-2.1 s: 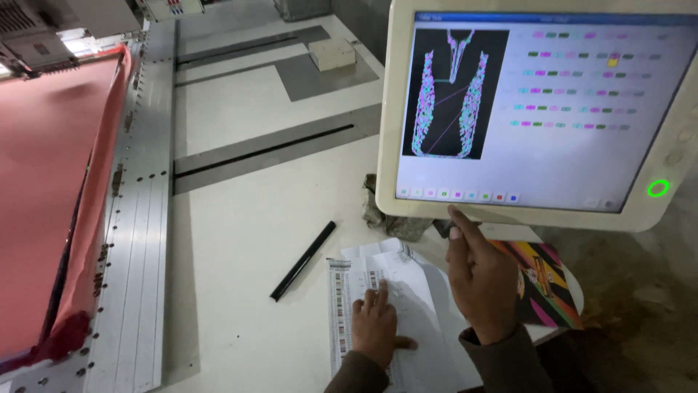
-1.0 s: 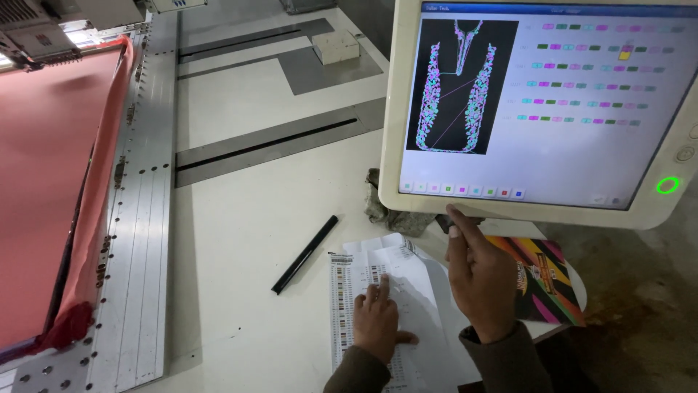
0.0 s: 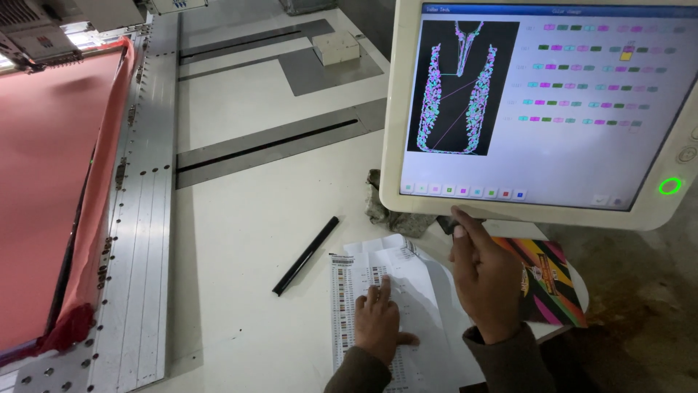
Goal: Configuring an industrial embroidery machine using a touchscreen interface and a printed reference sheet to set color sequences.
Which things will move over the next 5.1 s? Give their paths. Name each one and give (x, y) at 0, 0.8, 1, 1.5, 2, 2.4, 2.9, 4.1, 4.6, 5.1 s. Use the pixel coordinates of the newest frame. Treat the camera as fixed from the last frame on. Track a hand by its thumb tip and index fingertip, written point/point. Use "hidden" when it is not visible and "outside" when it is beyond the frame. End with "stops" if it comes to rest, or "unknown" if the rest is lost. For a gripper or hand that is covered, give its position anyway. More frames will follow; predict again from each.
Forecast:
right hand: (460, 234)/(456, 209) (461, 237)/(455, 218) (461, 238)/(456, 217) (468, 236)/(462, 213) (465, 233)/(460, 204) (460, 223)/(458, 194) (450, 230)/(449, 205) (451, 234)/(451, 206) (475, 225)/(477, 194) (449, 230)/(449, 204)

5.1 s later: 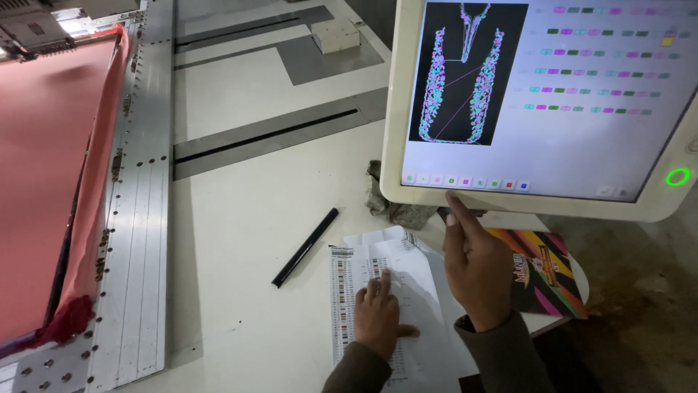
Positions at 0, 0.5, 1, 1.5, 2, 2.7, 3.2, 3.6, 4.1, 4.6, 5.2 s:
left hand: (417, 336)/(392, 301) (418, 334)/(392, 300) (417, 335)/(393, 310) (418, 334)/(394, 309) (419, 334)/(393, 307) (418, 334)/(395, 316) (417, 335)/(395, 311) (418, 334)/(394, 320) stops
right hand: (452, 222)/(452, 196) (452, 225)/(453, 198) (464, 218)/(461, 191) (473, 212)/(470, 184) (455, 223)/(454, 200) (456, 223)/(454, 198) (455, 223)/(454, 199) stops

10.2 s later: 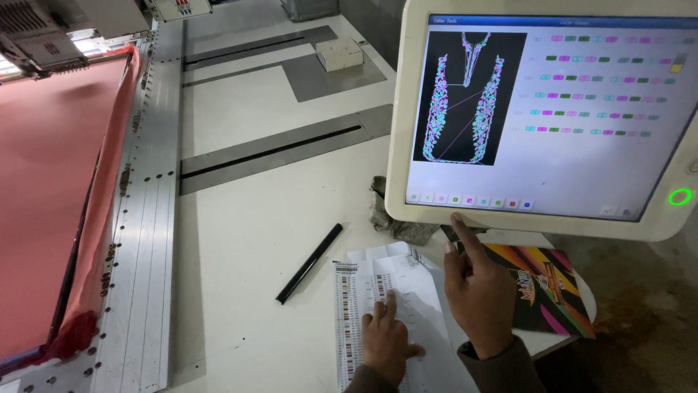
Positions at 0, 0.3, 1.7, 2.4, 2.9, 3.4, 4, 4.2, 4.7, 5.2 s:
right hand: (450, 251)/(459, 219) (451, 251)/(458, 219) (451, 243)/(456, 218) (451, 246)/(456, 220) (461, 241)/(463, 215) (458, 232)/(456, 209) (452, 243)/(454, 215) stops

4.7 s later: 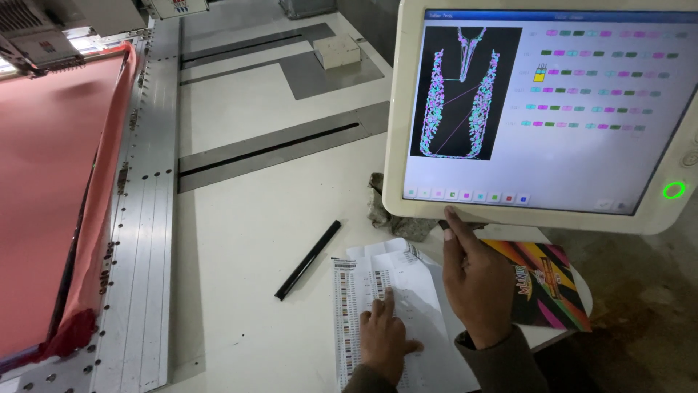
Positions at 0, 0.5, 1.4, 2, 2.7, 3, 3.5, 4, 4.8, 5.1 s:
left hand: (421, 348)/(397, 329) (421, 347)/(397, 333) (421, 347)/(396, 328) (420, 346)/(398, 332) (429, 360)/(397, 333) (427, 354)/(397, 323) stops
right hand: (449, 236)/(451, 211) (450, 237)/(450, 212) (441, 242)/(442, 210) (438, 245)/(442, 211) (479, 229)/(478, 203) (458, 239)/(458, 215) (457, 241)/(458, 215) (457, 243)/(459, 216) (451, 241)/(449, 212) (450, 240)/(450, 213)

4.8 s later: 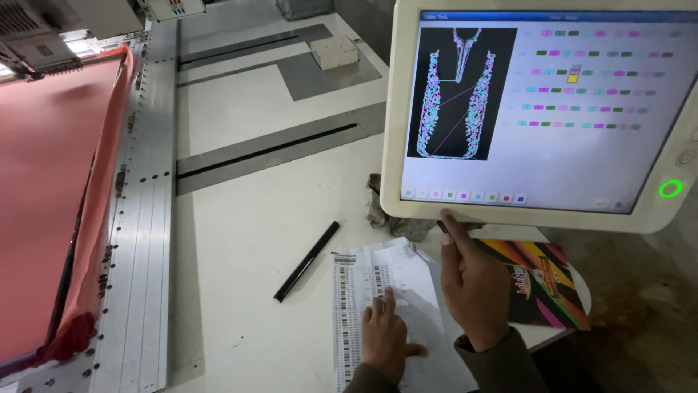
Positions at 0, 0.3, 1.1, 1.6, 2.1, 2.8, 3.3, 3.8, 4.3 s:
right hand: (448, 242)/(447, 213) (448, 241)/(447, 215) (419, 233)/(417, 203) (439, 242)/(440, 209) (444, 244)/(444, 213) (464, 234)/(462, 207) (470, 230)/(470, 203) (465, 232)/(464, 202) (456, 239)/(457, 212)

